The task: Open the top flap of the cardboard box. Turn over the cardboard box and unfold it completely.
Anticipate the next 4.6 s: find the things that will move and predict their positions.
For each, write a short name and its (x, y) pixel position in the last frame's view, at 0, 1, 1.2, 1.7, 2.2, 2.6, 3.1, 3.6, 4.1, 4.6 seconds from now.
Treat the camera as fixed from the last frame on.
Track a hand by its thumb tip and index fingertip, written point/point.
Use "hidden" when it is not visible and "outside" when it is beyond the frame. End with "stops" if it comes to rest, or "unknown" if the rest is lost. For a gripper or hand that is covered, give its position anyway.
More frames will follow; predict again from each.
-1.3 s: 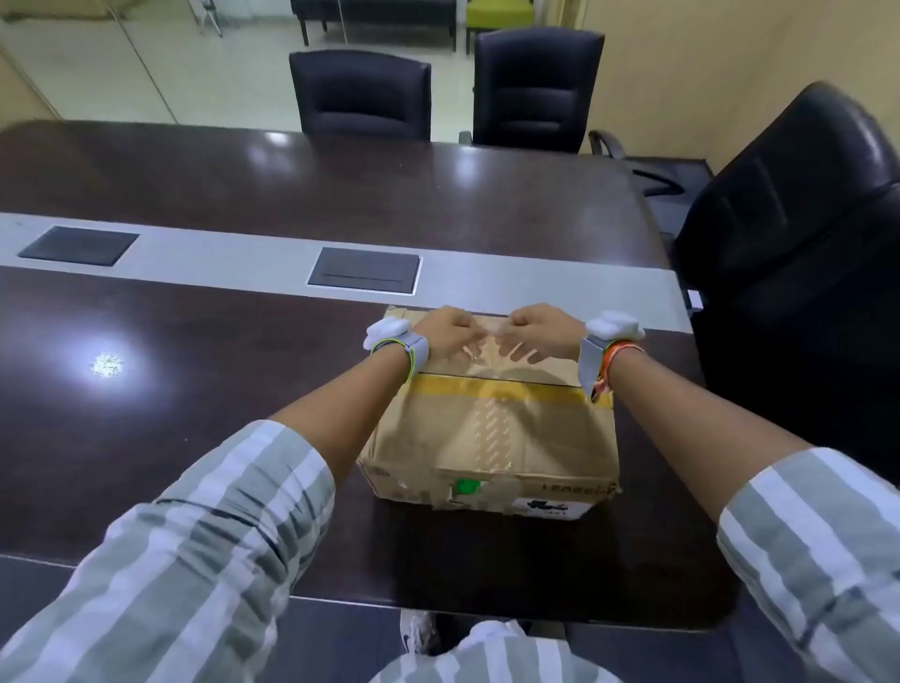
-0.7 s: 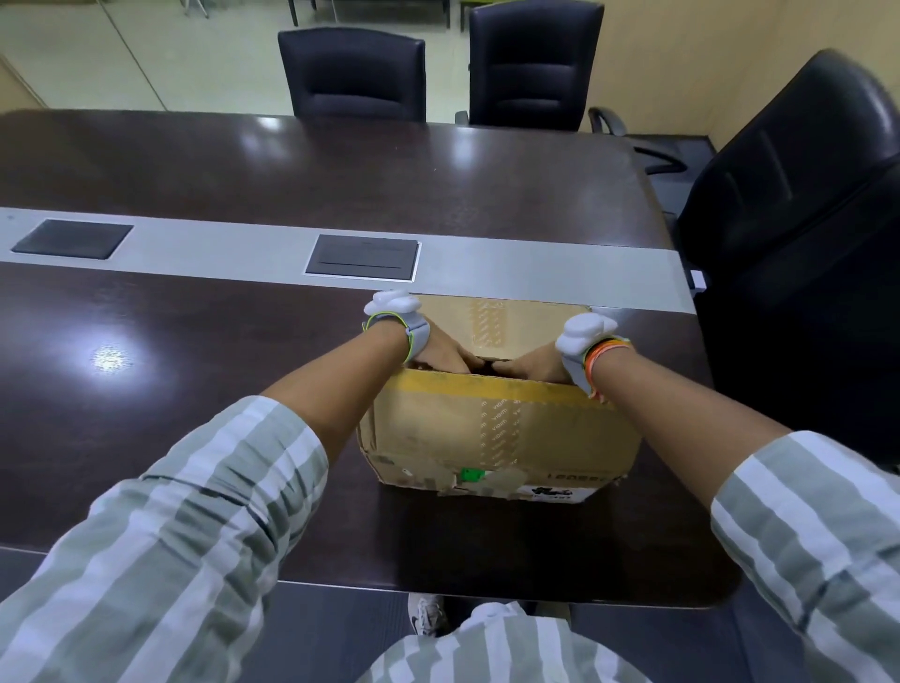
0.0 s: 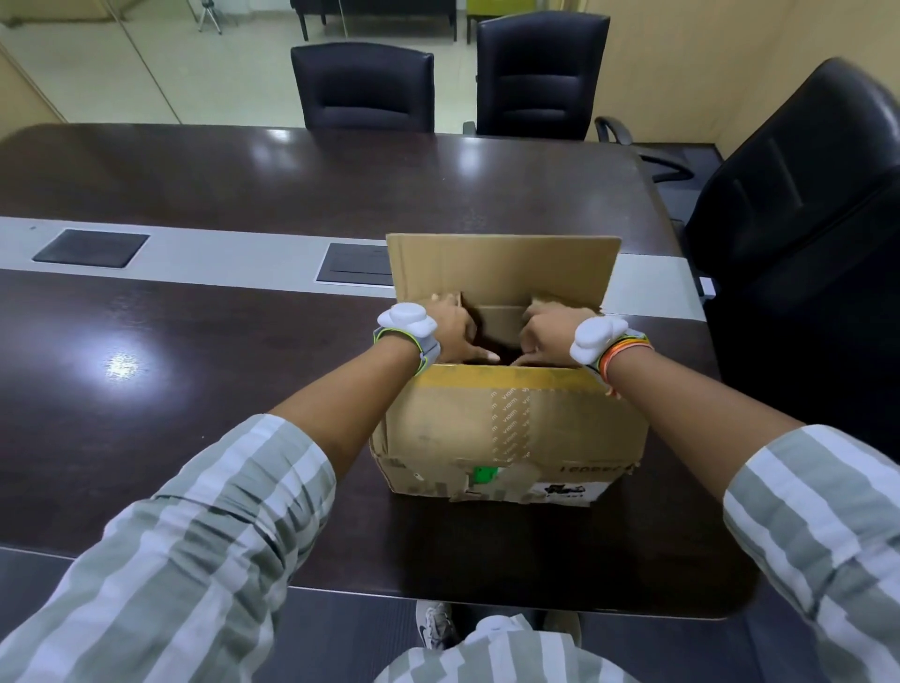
brown cardboard box with yellow tape: (506, 387) (502, 226) (504, 263) (487, 284) (450, 297) (426, 305) (422, 332) (417, 346) (417, 364) (425, 431)
left hand: (493, 357)/(455, 351) (386, 214)/(380, 210) (382, 261)/(373, 244) (362, 279)/(345, 296) (354, 323)/(342, 317) (453, 363)/(439, 352) (392, 371)/(390, 351) (341, 390)/(348, 375) (340, 394)/(320, 404) (360, 442)/(323, 443)
right hand: (510, 363)/(538, 359) (610, 220)/(623, 193) (615, 259)/(651, 218) (619, 283)/(612, 248) (494, 299)/(528, 303) (425, 334)/(445, 325) (490, 355)/(513, 336) (474, 330)/(497, 331) (485, 352)/(508, 361) (492, 417)/(530, 409)

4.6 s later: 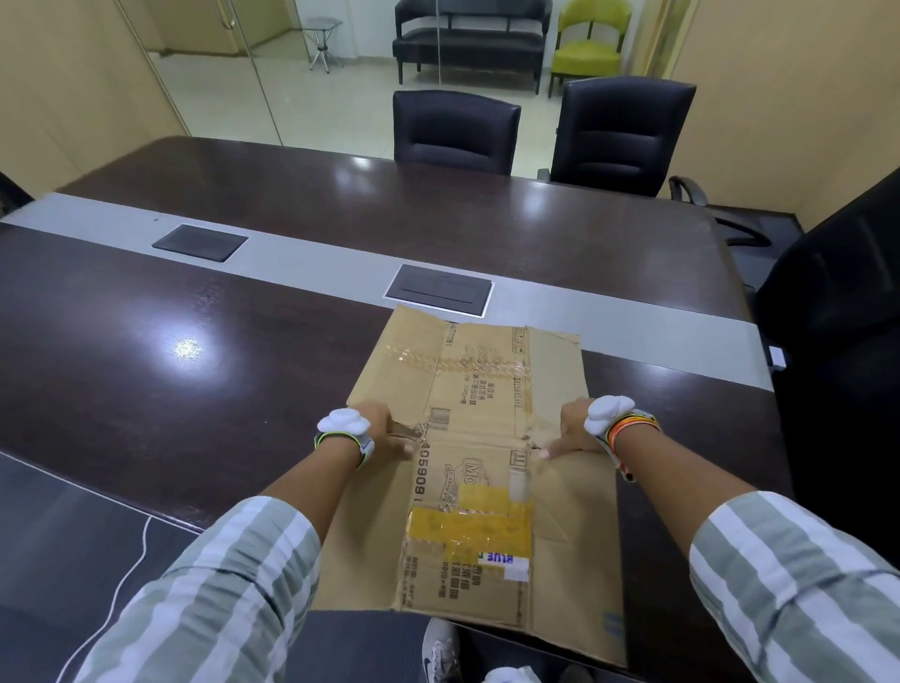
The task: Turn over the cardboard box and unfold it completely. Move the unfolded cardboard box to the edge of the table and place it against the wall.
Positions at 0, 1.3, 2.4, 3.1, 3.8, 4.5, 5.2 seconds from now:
brown cardboard box with yellow tape: (475, 451) (469, 453) (545, 429) outside outside outside outside
left hand: (413, 450)/(379, 444) (396, 401)/(370, 408) (501, 339)/(496, 327) outside outside outside outside
right hand: (542, 449)/(581, 447) (546, 434)/(583, 437) (659, 421)/(667, 381) outside outside outside outside

